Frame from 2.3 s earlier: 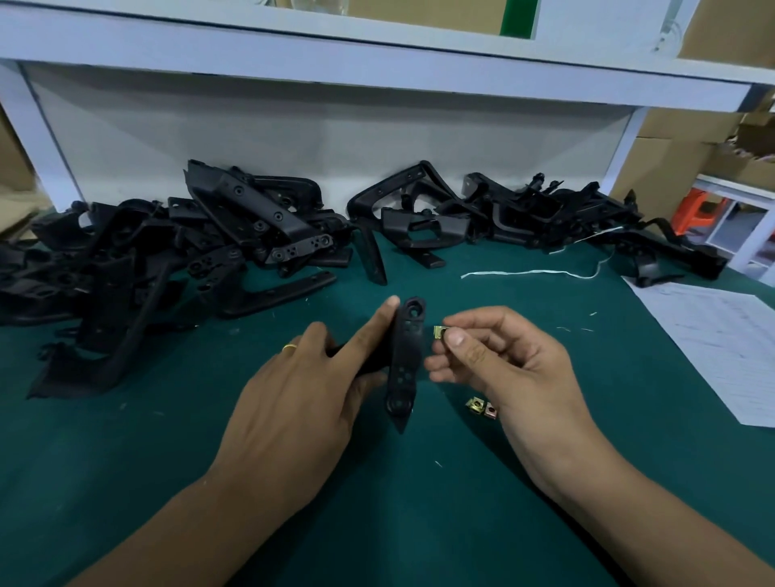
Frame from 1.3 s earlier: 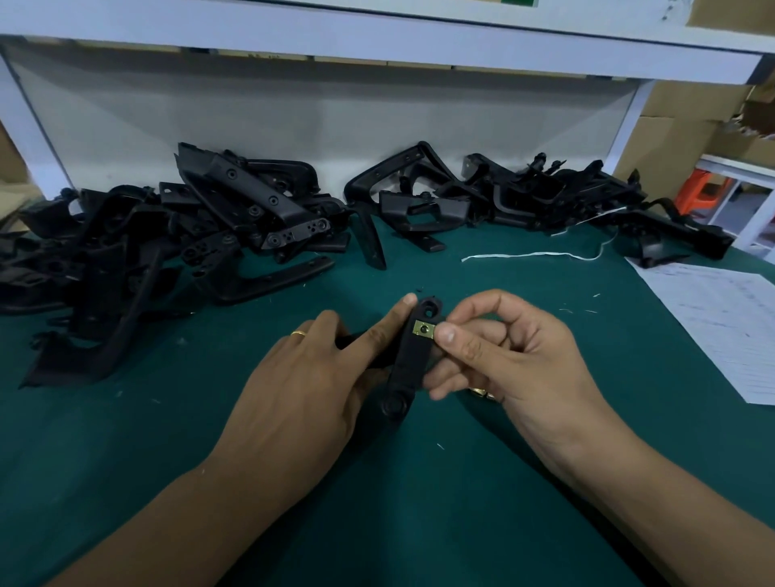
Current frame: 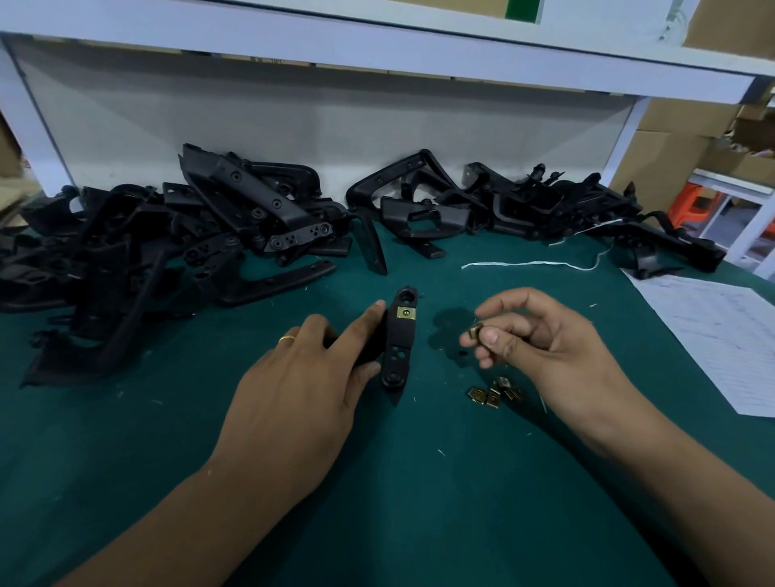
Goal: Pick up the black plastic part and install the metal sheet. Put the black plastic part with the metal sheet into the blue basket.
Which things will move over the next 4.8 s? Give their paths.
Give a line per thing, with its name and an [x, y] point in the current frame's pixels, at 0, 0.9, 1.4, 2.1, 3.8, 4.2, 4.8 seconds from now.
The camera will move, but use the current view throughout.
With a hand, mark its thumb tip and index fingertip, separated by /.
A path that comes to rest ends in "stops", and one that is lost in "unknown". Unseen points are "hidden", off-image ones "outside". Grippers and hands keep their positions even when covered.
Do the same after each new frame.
black plastic handle part: [397, 339] [401, 340] [403, 345] [419, 341] hidden hidden hidden
black plastic handle part: [114, 339] [114, 339] [114, 339] [114, 339] [114, 339] [114, 339] [29, 361]
small brass metal clip: [406, 312] [410, 308] [415, 313] [432, 309] hidden hidden hidden
small brass metal clip: [475, 330] [427, 361] [422, 366] [418, 356] hidden hidden hidden
left hand: [375, 354]/[378, 284] [370, 363]/[379, 283] [365, 373]/[391, 292] [368, 381]/[402, 297] unknown
right hand: [488, 334]/[483, 322] [439, 364]/[423, 354] [433, 366]/[419, 358] [429, 362]/[413, 331] unknown

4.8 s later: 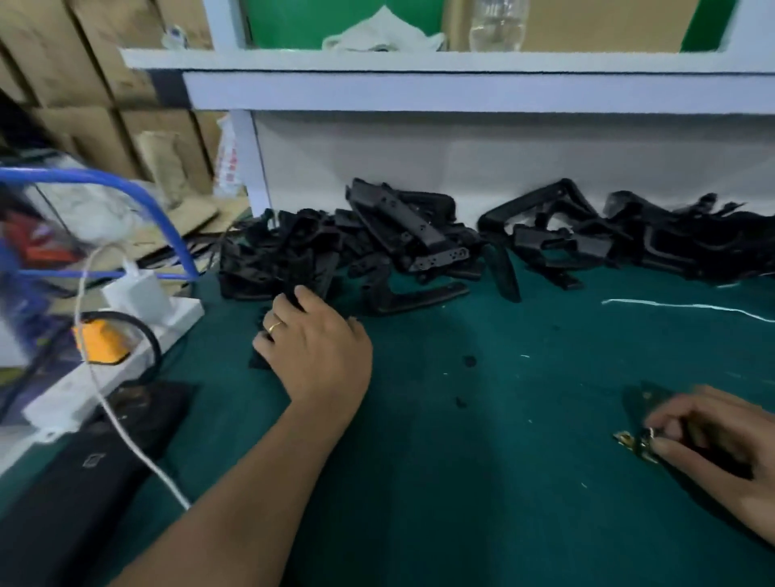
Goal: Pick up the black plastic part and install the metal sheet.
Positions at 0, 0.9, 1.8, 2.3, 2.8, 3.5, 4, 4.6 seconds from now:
black plastic handle part: [269, 339] [552, 398] [578, 363] [591, 370] [585, 342] [558, 344] [563, 348] [578, 346]
small brass metal clip: [650, 433] [639, 349] [641, 351] [623, 364] [595, 335] [572, 331] [582, 336] [594, 333]
small brass metal clip: hidden hidden hidden hidden hidden [674, 408] [650, 365] [615, 380]
left hand: [348, 320]/[303, 294] [477, 404]/[547, 412] [536, 397]/[540, 332] [541, 398]/[555, 331] [519, 376]/[525, 316] [518, 385]/[510, 321] [525, 385]/[516, 322] [533, 388]/[533, 319]
right hand: [651, 439]/[649, 428] [644, 357]/[655, 350] [661, 358]/[644, 350] [647, 368]/[628, 364] [614, 394]/[596, 335] [681, 404]/[683, 405] [661, 378]/[645, 358] [627, 382]/[599, 385]

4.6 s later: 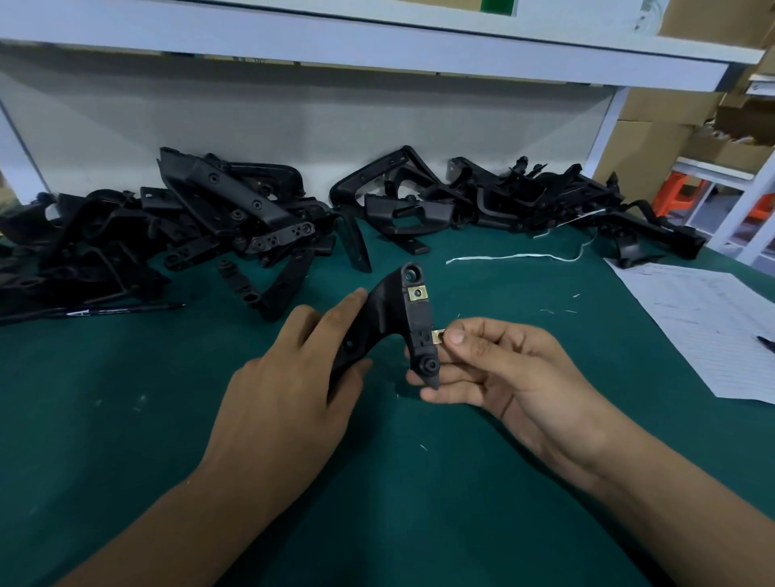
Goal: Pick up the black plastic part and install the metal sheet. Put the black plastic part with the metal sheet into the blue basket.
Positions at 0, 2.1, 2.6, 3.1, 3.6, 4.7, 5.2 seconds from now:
black plastic handle part: [384, 310] [507, 406] hidden hidden hidden hidden hidden
black plastic handle part: [277, 294] [277, 294] [277, 294] [277, 294] [277, 294] [268, 301] [207, 302]
small brass metal clip: [417, 293] [566, 408] hidden hidden hidden hidden hidden
small brass metal clip: [440, 336] [557, 475] hidden hidden hidden hidden hidden
small brass metal clip: hidden hidden hidden hidden hidden [462, 365] [482, 300]
left hand: [366, 362]/[359, 288] [428, 442]/[440, 344] unknown
right hand: [448, 337]/[428, 345] [524, 508]/[508, 540] unknown

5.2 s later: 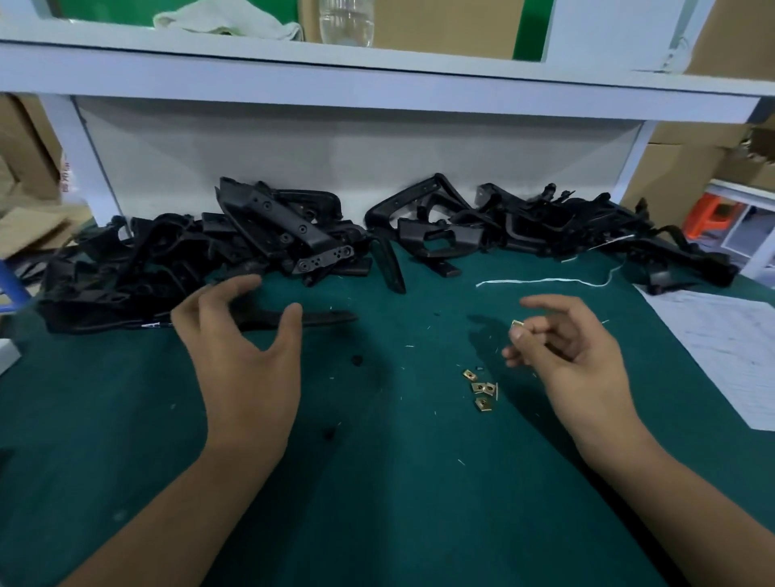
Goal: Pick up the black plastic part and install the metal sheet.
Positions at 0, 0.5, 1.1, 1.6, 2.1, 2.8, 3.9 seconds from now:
black plastic handle part: [266, 320] [384, 389] [403, 388] [420, 393] [410, 384] [429, 389] [426, 388]
small brass metal clip: [516, 326] [479, 351] [457, 373] [459, 374] [466, 359] [456, 362] [440, 364]
left hand: [297, 305]/[261, 279] [390, 394]/[394, 337] [426, 402]/[394, 324] [426, 405]/[437, 325] [396, 395]/[410, 335] [410, 397]/[429, 330] [410, 389]/[417, 333]
right hand: [517, 332]/[522, 313] [491, 352]/[492, 343] [467, 378]/[463, 366] [471, 373]/[466, 362] [480, 364]/[471, 353] [475, 369]/[463, 355] [476, 373]/[470, 367]

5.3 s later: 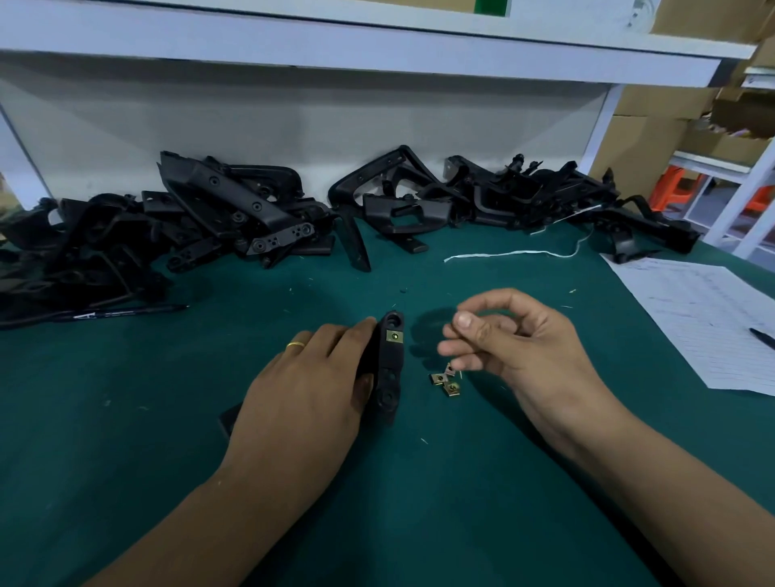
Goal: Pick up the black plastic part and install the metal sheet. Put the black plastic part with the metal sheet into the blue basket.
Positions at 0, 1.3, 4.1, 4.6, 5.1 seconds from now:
small brass metal clip: [457, 320] [394, 368] hidden hidden hidden
left hand: [369, 366]/[371, 307] [362, 368]/[371, 285] unknown
right hand: [461, 318]/[456, 310] [411, 364]/[393, 372] unknown

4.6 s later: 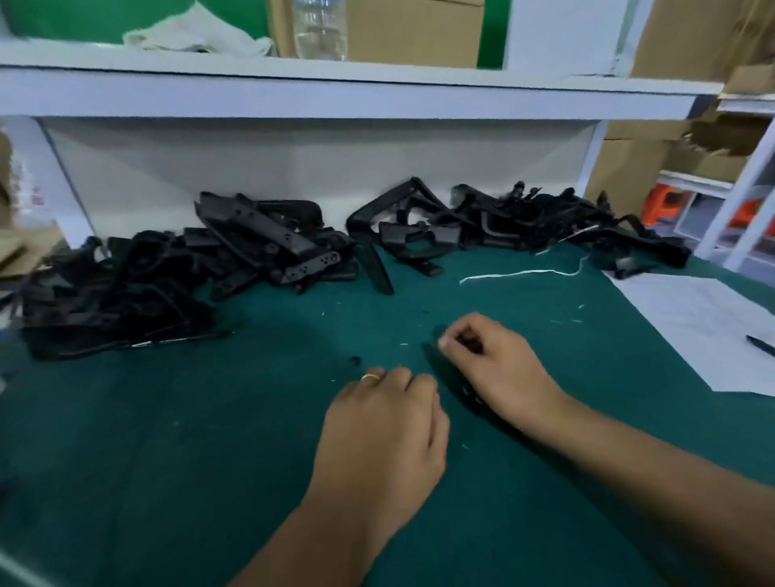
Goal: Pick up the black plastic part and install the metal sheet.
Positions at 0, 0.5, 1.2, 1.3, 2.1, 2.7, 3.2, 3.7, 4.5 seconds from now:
black plastic handle part: [373, 266] [375, 255] [387, 347] [373, 338] [408, 344] [425, 345] [433, 352] [444, 362] [398, 329]
small brass metal clip: hidden hidden hidden hidden [476, 344] [475, 335] [481, 345] [479, 361] [430, 313]
small brass metal clip: hidden hidden hidden hidden [472, 390] [472, 390] hidden hidden [476, 352]
left hand: [431, 396]/[424, 417] [419, 392]/[409, 411] [428, 355]/[390, 314] [407, 353]/[386, 312] [388, 385]/[394, 317] [398, 387]/[413, 317] [398, 398]/[427, 326] [371, 420]/[419, 342] [379, 373]/[379, 306]
right hand: [439, 340]/[446, 346] [394, 286]/[400, 290] [419, 451]/[439, 440] [422, 451]/[424, 433] [481, 350]/[484, 346] [485, 344]/[476, 334] [493, 355]/[484, 348] [489, 366]/[491, 341] [479, 351]/[476, 337]

